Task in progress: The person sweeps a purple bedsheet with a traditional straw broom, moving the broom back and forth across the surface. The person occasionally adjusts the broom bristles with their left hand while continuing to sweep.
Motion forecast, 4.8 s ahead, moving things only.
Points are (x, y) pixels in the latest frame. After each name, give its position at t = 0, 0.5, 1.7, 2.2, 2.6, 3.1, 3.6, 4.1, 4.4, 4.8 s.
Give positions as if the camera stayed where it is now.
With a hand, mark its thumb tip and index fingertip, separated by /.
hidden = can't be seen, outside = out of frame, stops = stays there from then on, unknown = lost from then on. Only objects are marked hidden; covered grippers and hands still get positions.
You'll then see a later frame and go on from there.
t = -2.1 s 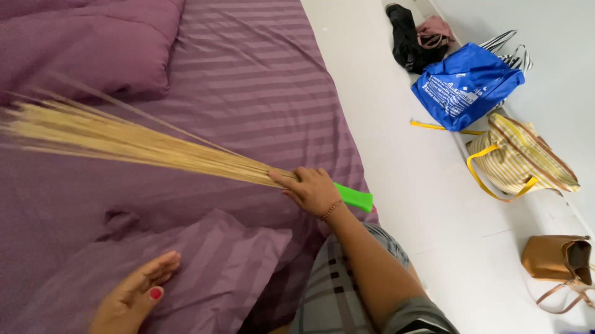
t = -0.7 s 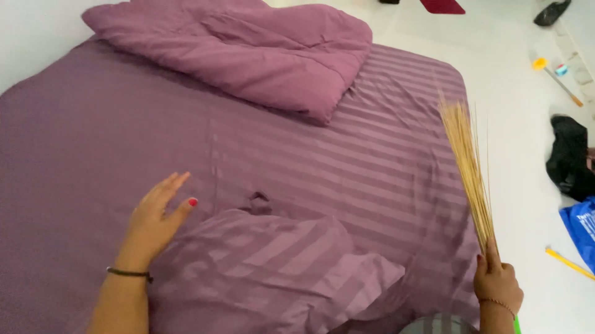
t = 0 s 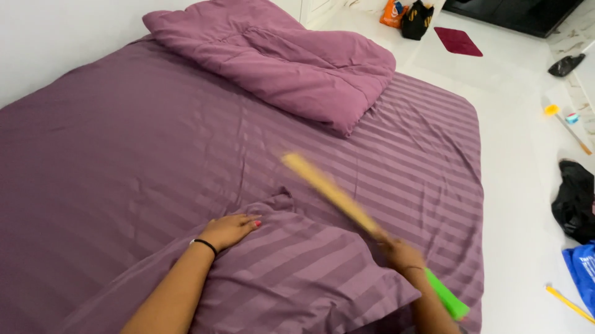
straw broom with green handle: (363, 220) (530, 227) (590, 291) (420, 215) (531, 274) (448, 260) (448, 261) (449, 260) (449, 261) (490, 272)
purple striped pillow: (274, 278) (265, 280) (307, 285) (345, 291) stops
left hand: (260, 217)/(261, 216) (371, 247)/(364, 249) (281, 225)/(276, 211) (279, 226)/(275, 213) (278, 228)/(275, 214) (274, 226)/(271, 211) stops
right hand: (377, 248)/(381, 241) (529, 286)/(540, 265) outside (433, 245)/(431, 236) (527, 320)/(532, 308) (468, 305)/(465, 287) (471, 309)/(466, 289) (471, 308)/(467, 289) (473, 309)/(469, 291) (498, 318)/(498, 298)

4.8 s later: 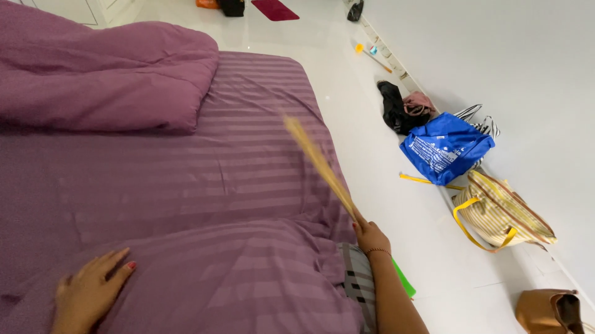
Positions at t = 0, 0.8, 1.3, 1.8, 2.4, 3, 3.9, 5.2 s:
straw broom with green handle: (340, 192) (332, 191) (313, 201) (317, 189) (168, 219) (297, 189) (104, 196) (321, 167)
left hand: (132, 265)/(126, 250) (131, 265)/(125, 250) (131, 266)/(125, 251) (132, 265)/(128, 249) (122, 266)/(140, 240) (134, 257)/(145, 237) (180, 195)/(177, 203) (152, 230)/(139, 229)
right hand: (357, 222)/(354, 208) (356, 227)/(354, 210) (340, 221)/(335, 204) (335, 210)/(332, 198) (247, 238)/(231, 219) (313, 214)/(316, 200) (208, 238)/(192, 203) (326, 197)/(331, 194)

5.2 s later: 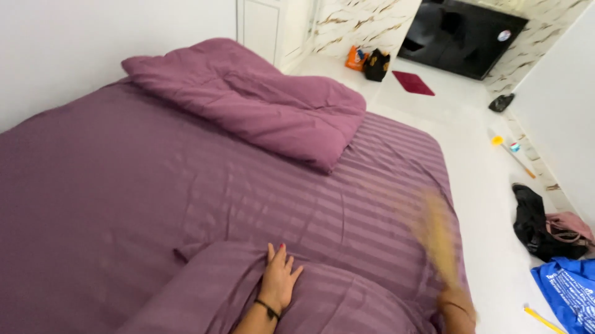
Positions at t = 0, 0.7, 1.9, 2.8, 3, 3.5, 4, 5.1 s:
straw broom with green handle: (444, 260) (446, 246) (479, 310) (455, 291) (390, 291) (395, 287) (399, 291) (344, 251)
left hand: (282, 251)/(268, 244) (290, 245)/(289, 234) (281, 243)/(285, 231) (274, 254)/(281, 244) (276, 257)/(283, 248) (282, 258)/(289, 250) (283, 262)/(291, 253) (287, 266)/(294, 256)
right hand: (443, 295)/(447, 295) (428, 262)/(437, 277) outside (460, 304)/(451, 289) (391, 320)/(387, 296) (399, 321)/(398, 296) (404, 325)/(402, 300) outside/(390, 309)

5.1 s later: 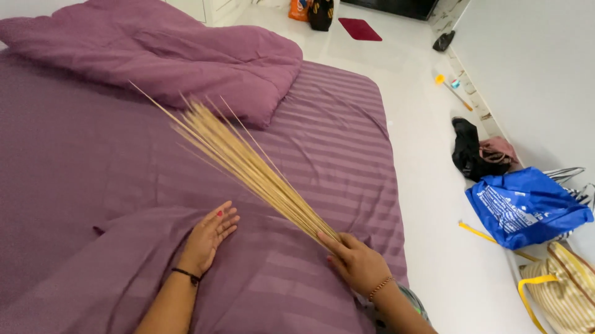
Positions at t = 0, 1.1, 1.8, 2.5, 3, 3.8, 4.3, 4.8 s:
straw broom with green handle: (274, 190) (392, 194) (361, 200) (349, 209) (400, 204) (376, 192) (348, 193) (352, 199)
right hand: (330, 257)/(320, 234) (395, 224)/(395, 213) (374, 229)/(371, 214) (378, 239)/(366, 223) (406, 240)/(404, 223) (384, 228)/(383, 215) (368, 235)/(369, 223) (368, 238)/(370, 221)

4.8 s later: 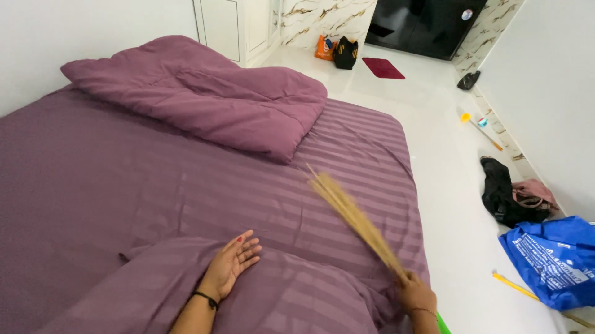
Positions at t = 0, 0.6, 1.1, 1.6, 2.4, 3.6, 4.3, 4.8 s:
straw broom with green handle: (374, 239) (397, 228) (357, 234) (329, 240) (382, 207) (149, 241) (195, 229) (350, 228)
left hand: (241, 238)/(250, 233) (239, 239)/(249, 232) (242, 236)/(251, 231) (242, 236)/(252, 231) (234, 235)/(237, 224) (163, 227)/(170, 231) (207, 218)/(212, 224) (205, 216)/(209, 212)
right hand: (392, 284)/(393, 265) (407, 275)/(407, 258) (387, 280)/(383, 262) (374, 280)/(366, 265) (399, 264)/(398, 247) (206, 298)/(201, 286) (218, 277)/(210, 235) (369, 275)/(368, 250)

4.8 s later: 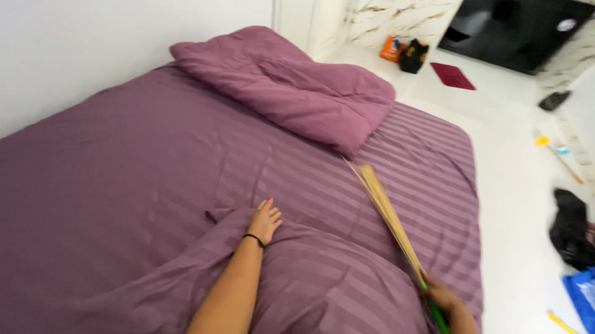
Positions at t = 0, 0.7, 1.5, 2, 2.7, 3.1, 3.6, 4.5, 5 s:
straw broom with green handle: (402, 239) (447, 262) (366, 188) (305, 210) (300, 212) (301, 211) (298, 212) (297, 214) (451, 243)
left hand: (269, 200)/(271, 197) (272, 196)/(275, 195) (274, 194)/(283, 189) (276, 195)/(279, 200) (269, 193)/(272, 195) (277, 196)/(277, 200) (274, 194)/(271, 198) (272, 195)/(271, 196) (264, 202)/(263, 194)
right hand: (415, 290)/(417, 266) (430, 287)/(443, 275) (392, 269)/(390, 238) (359, 284)/(347, 258) (355, 284)/(344, 262) (355, 285)/(344, 261) (355, 286)/(343, 263) (355, 288)/(344, 265) (449, 285)/(453, 271)

